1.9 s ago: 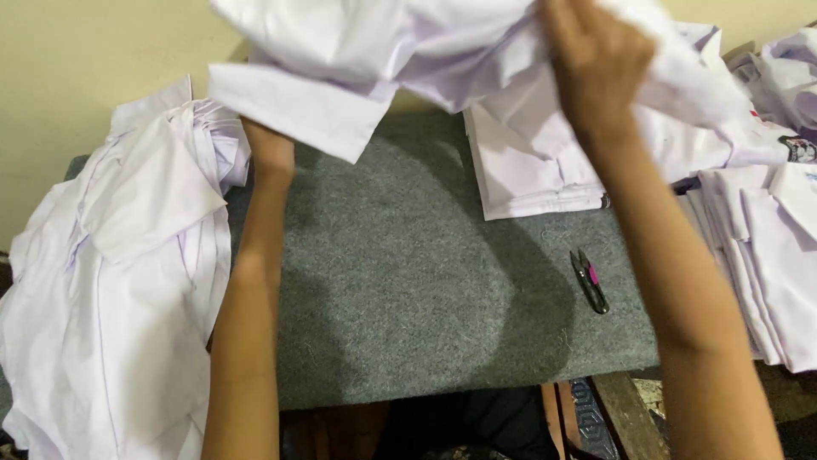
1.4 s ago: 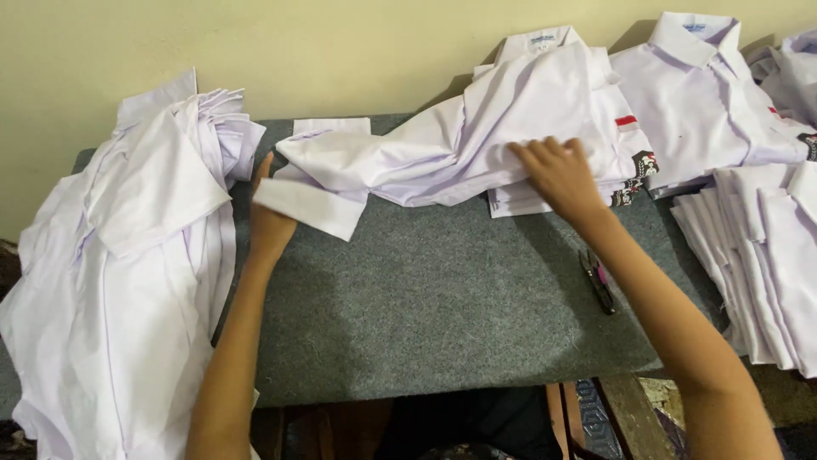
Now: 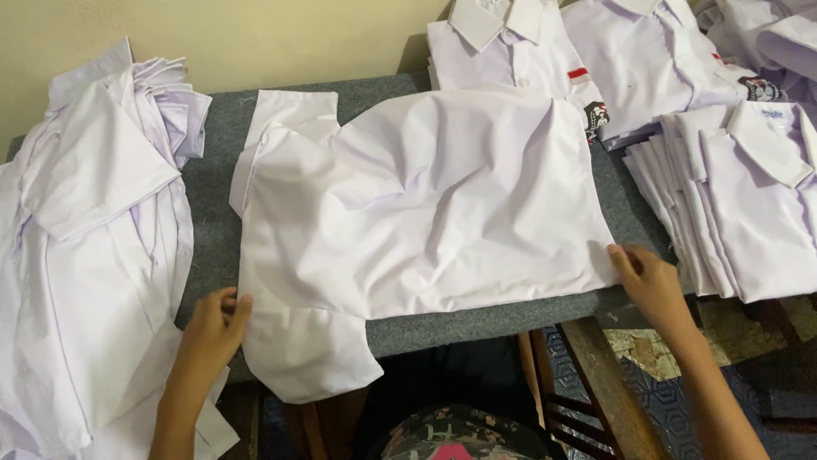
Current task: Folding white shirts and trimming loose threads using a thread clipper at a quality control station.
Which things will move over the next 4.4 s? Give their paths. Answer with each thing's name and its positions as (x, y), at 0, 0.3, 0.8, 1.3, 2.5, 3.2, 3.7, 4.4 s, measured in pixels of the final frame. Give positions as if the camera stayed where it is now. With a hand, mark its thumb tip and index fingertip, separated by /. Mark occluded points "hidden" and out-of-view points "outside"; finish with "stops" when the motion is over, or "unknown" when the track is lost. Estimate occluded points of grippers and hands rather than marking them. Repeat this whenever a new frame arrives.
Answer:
white short-sleeved shirt: (415, 211) (412, 216) (414, 236) (416, 233) (416, 214) (424, 207) (426, 212) (410, 209)
left hand: (247, 295)/(235, 290) (256, 313)/(244, 315) (248, 234)/(227, 220) (266, 110)/(254, 161) (240, 90)/(245, 99) (241, 77)/(238, 81) (257, 100)/(239, 80) (243, 306)/(219, 314)
right hand: (612, 252)/(617, 257) (606, 262)/(615, 272) (605, 163)/(604, 170) (550, 113)/(576, 154) (568, 57)/(563, 43) (579, 41)/(574, 15) (588, 53)/(591, 35) (603, 261)/(615, 279)

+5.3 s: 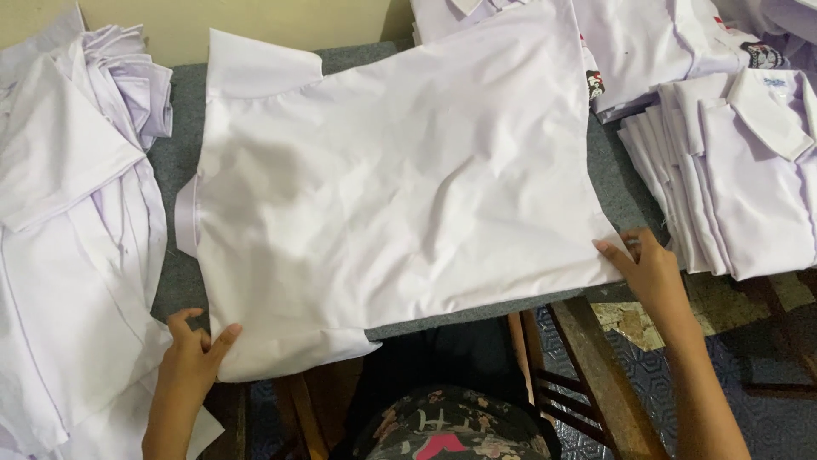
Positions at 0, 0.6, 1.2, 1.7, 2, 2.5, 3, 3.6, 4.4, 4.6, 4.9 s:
left hand: (236, 324)/(197, 315) (309, 269)/(316, 244) (258, 256)/(242, 225) stops
right hand: (600, 248)/(621, 239) (452, 256)/(447, 247) (279, 311)/(268, 278) (424, 258)/(415, 227) (511, 230)/(524, 198) (557, 230)/(562, 207) (519, 237)/(520, 222) (647, 228)/(625, 230) (544, 216)/(549, 222) (625, 216)/(627, 211) (642, 236)/(646, 232)

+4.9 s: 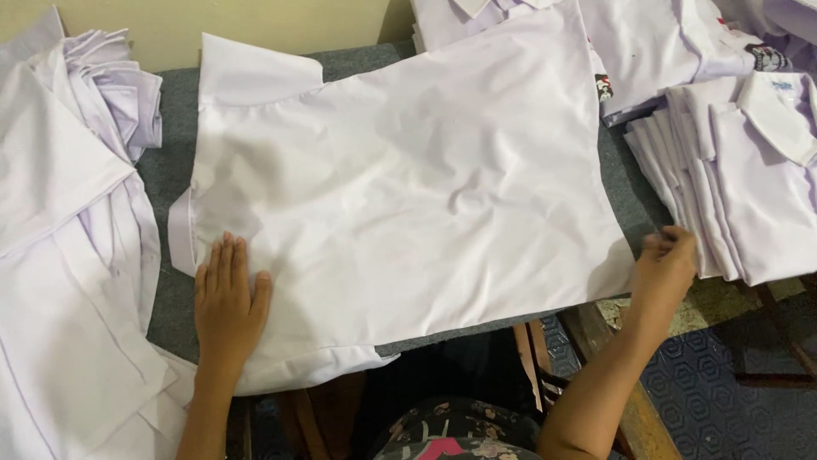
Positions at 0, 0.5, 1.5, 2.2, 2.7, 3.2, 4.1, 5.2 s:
left hand: (262, 277)/(238, 240) (262, 276)/(239, 240) (218, 332)/(214, 371) (223, 338)/(215, 362) (208, 322)/(213, 304) (255, 230)/(242, 200) (268, 224)/(241, 197) (372, 201)/(362, 167)
right hand: (653, 239)/(657, 235) (615, 240)/(626, 273) (644, 233)/(632, 278) (641, 231)/(650, 280) (568, 232)/(571, 208) (250, 235)/(242, 204) (308, 256)/(307, 248) (555, 151)/(552, 140)

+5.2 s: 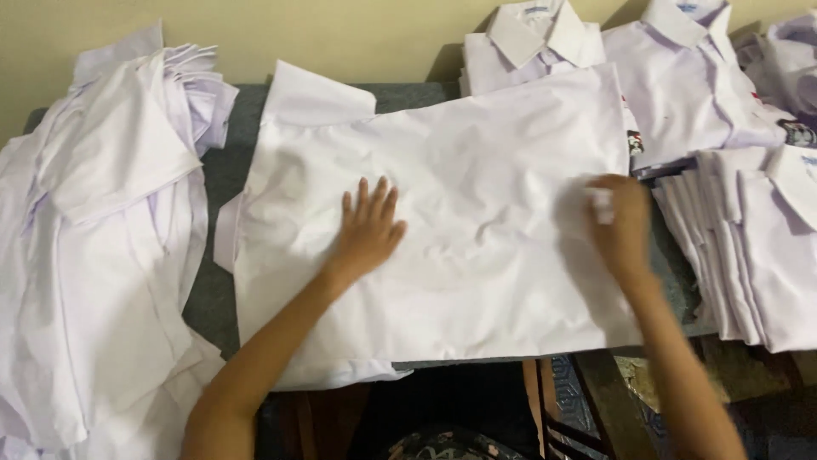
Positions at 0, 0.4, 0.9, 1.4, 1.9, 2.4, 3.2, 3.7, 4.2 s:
left hand: (399, 222)/(395, 190) (437, 183)/(438, 146) (437, 175)/(438, 144) (436, 174)/(437, 144) (436, 174)/(437, 144) (433, 175)/(437, 143) (529, 122)/(535, 86) (535, 120)/(534, 82) (539, 124)/(547, 89)
right hand: (579, 198)/(577, 187) (437, 201)/(440, 170) (591, 135)/(604, 110) (520, 166)/(517, 141) (532, 144)/(537, 132) (538, 134)/(549, 138) (533, 115)/(536, 87) (575, 101)/(587, 77) (569, 116)/(578, 90)

